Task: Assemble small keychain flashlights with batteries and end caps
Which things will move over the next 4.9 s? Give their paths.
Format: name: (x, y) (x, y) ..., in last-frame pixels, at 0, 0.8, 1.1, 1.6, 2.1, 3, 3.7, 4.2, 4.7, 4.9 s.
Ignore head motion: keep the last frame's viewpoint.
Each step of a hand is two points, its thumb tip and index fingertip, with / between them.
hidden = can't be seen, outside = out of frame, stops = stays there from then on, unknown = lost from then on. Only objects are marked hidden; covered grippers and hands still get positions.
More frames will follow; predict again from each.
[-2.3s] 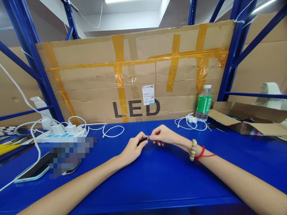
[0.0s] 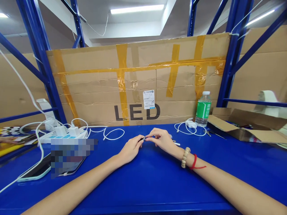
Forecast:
right hand: (146, 138)/(145, 139) (146, 140)/(148, 142) (145, 140)/(150, 145) (144, 139)/(148, 145) (144, 137)/(145, 138) (145, 142)/(148, 143) (145, 141)/(148, 144) (146, 142)/(151, 145) (146, 141)/(152, 145) (145, 140)/(149, 143)

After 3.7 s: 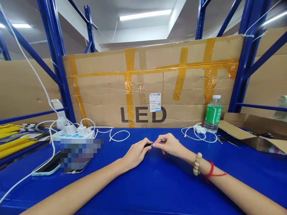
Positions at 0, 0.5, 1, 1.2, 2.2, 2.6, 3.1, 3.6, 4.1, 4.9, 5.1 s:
right hand: (152, 144)/(154, 147) (152, 145)/(158, 149) (152, 145)/(158, 149) (152, 143)/(155, 146) (152, 141)/(153, 143) (156, 148)/(158, 150) (155, 148)/(157, 149) (154, 146)/(158, 148) (153, 146)/(157, 152) (153, 142)/(155, 139) (153, 142)/(151, 139)

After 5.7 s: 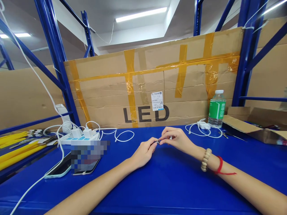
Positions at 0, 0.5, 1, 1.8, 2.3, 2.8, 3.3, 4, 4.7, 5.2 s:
black flashlight body: (155, 142) (154, 145) (154, 145) (154, 144) (158, 147) (155, 142) (155, 145) (154, 144) (154, 145) (154, 146)
silver end cap with key ring: (159, 142) (158, 145) (158, 144) (159, 143) (163, 147) (158, 141) (159, 145) stops
left hand: (157, 142)/(159, 146) (157, 146)/(157, 149) (156, 145)/(156, 148) (158, 145)/(160, 144) (161, 149)/(165, 148) (156, 141)/(159, 146) (159, 145)/(159, 149) (158, 143)/(162, 145) (158, 145)/(159, 149) (158, 149)/(160, 147)
right hand: (159, 142)/(159, 142) (158, 145)/(160, 146) (158, 143)/(161, 145) (158, 143)/(162, 145) (161, 147)/(167, 153) (160, 141)/(158, 139) (160, 144)/(161, 145) (158, 143)/(163, 144) (159, 145)/(160, 145) (158, 147)/(162, 150)

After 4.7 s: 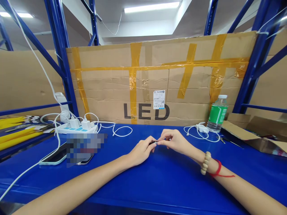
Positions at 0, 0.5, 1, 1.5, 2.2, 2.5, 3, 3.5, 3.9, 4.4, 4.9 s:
black flashlight body: (152, 142) (152, 144) (149, 143) (147, 138) (149, 135) (150, 137) (150, 139) (151, 140) (149, 138) (149, 136) (151, 137)
silver end cap with key ring: (157, 142) (157, 143) (153, 178) (149, 179) (156, 147) (156, 147) (154, 146) (154, 144) (154, 138) (153, 136) (156, 136)
left hand: (156, 143)/(157, 147) (156, 146)/(158, 145) (151, 145)/(155, 143) (150, 137)/(154, 137) (150, 136)/(153, 136) (152, 138)/(154, 137) (153, 140)/(154, 139) (154, 140)/(155, 140) (152, 139)/(154, 138) (152, 137)/(155, 137) (153, 138)/(156, 140)
right hand: (157, 142)/(158, 143) (157, 145)/(160, 148) (151, 147)/(154, 149) (149, 190)/(142, 179) (153, 149)/(154, 148) (153, 149)/(155, 147) (154, 147)/(154, 146) (154, 146)/(155, 146) (155, 141)/(154, 138) (157, 136)/(152, 134) (157, 136)/(156, 129)

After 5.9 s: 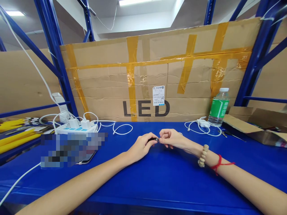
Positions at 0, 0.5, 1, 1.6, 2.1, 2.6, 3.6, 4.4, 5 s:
silver end cap with key ring: (158, 140) (157, 138) (156, 133) (157, 139) stops
left hand: (156, 140)/(159, 141) (156, 138)/(161, 139) (155, 134)/(158, 138) (156, 140)/(156, 141) (158, 140)/(162, 136) (157, 139)/(161, 137) (155, 136)/(158, 141) (156, 138)/(159, 140) (155, 139)/(158, 138)
right hand: (156, 141)/(161, 139) (156, 139)/(161, 137) (158, 136)/(157, 134) (158, 140)/(160, 141) (159, 139)/(159, 143) (157, 138)/(161, 142) (158, 136)/(156, 136) (159, 136)/(158, 137) (157, 138)/(159, 139)

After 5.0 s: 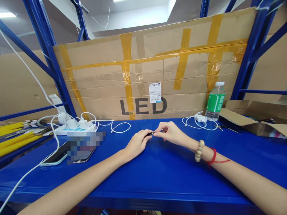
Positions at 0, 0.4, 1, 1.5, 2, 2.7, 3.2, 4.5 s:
right hand: (152, 134)/(155, 135) (152, 135)/(155, 136) (151, 134)/(154, 140) (153, 131)/(154, 131) (154, 134)/(155, 136) (155, 135)/(156, 138) (155, 136)/(156, 140) (154, 137)/(161, 140)

